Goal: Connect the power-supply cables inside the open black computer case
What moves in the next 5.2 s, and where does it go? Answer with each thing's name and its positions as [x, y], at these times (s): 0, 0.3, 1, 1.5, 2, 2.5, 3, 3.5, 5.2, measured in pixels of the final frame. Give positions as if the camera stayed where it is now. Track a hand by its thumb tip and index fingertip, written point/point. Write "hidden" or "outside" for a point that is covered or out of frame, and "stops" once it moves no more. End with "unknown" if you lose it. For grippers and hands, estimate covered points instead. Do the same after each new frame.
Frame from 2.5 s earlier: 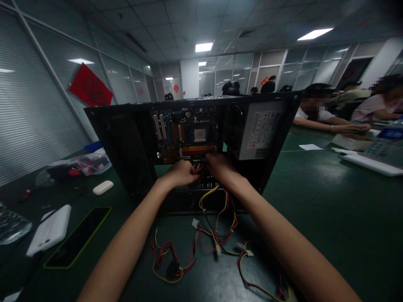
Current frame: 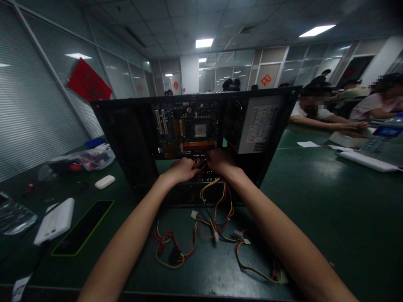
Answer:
left hand: [199, 171]/[193, 174] [199, 172]/[193, 175] [198, 172]/[194, 173] [200, 171]/[193, 173] [197, 162]/[195, 161] [198, 169]/[199, 168] [204, 172]/[200, 175] [203, 169]/[200, 175] [204, 145]/[184, 163]
right hand: [208, 160]/[209, 160] [202, 158]/[204, 159] [200, 156]/[200, 157] [201, 152]/[203, 154] [202, 150]/[201, 151] [198, 159]/[198, 164] [208, 180]/[209, 180] [203, 177]/[203, 178] unknown

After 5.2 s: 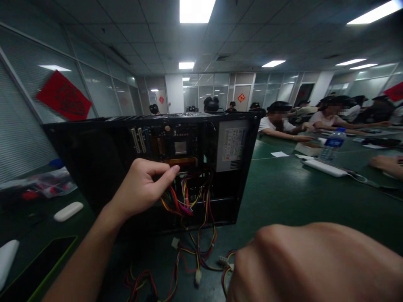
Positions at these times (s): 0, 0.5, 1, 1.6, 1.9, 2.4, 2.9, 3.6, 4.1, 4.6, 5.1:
main power connector with multicolored cable bundle: [175, 191] [180, 194] [176, 193] [170, 191] [165, 188] [172, 174] [175, 174] [182, 185] [178, 184] [176, 178] [176, 179]
left hand: [178, 170]/[158, 191] [183, 176]/[160, 197] [179, 173]/[160, 194] [177, 173]/[164, 194] [172, 171]/[170, 180] [172, 177]/[176, 165] [173, 193]/[180, 155] [182, 202]/[190, 170] [180, 195]/[182, 178] [174, 189]/[182, 168] [174, 192]/[182, 170]

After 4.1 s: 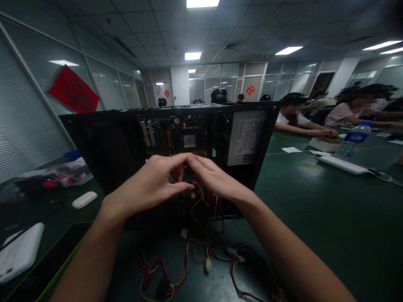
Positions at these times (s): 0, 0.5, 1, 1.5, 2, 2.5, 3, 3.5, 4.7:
left hand: [192, 187]/[193, 170] [185, 181]/[193, 160] [185, 184]/[193, 162] [185, 186]/[191, 166] [187, 187]/[193, 167] [191, 188]/[193, 171] [186, 185]/[183, 171] [184, 180]/[186, 165] [183, 171]/[185, 169]
right hand: [184, 160]/[174, 173] [183, 182]/[174, 157] [184, 184]/[173, 162] [184, 185]/[173, 165] [186, 183]/[173, 165] [187, 181]/[174, 163] [192, 168]/[177, 156] [186, 178]/[178, 179] [199, 170]/[195, 169]

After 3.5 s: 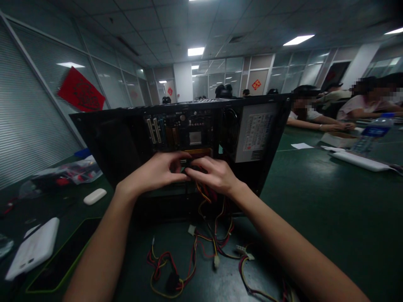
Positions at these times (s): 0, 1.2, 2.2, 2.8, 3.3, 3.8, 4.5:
left hand: [191, 177]/[192, 161] [189, 167]/[191, 166] [189, 169]/[192, 168] [188, 169]/[188, 167] [189, 168]/[187, 167] [188, 168]/[187, 168] [189, 169]/[185, 170]
right hand: [193, 175]/[185, 175] [205, 166]/[201, 166] [204, 174]/[200, 170] [203, 174]/[201, 171] [204, 175]/[200, 171] [196, 170]/[193, 166] [197, 169]/[197, 164]

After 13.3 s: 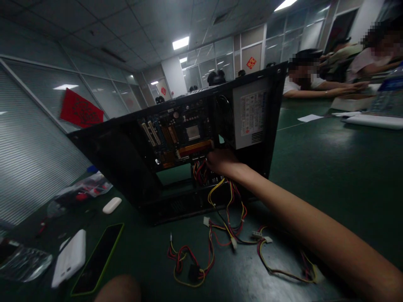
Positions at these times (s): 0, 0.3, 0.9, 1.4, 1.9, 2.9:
right hand: [207, 161]/[210, 162] [207, 161]/[210, 162] [197, 156]/[192, 151] [198, 170]/[184, 159] [197, 174]/[185, 160] [202, 173]/[202, 175]

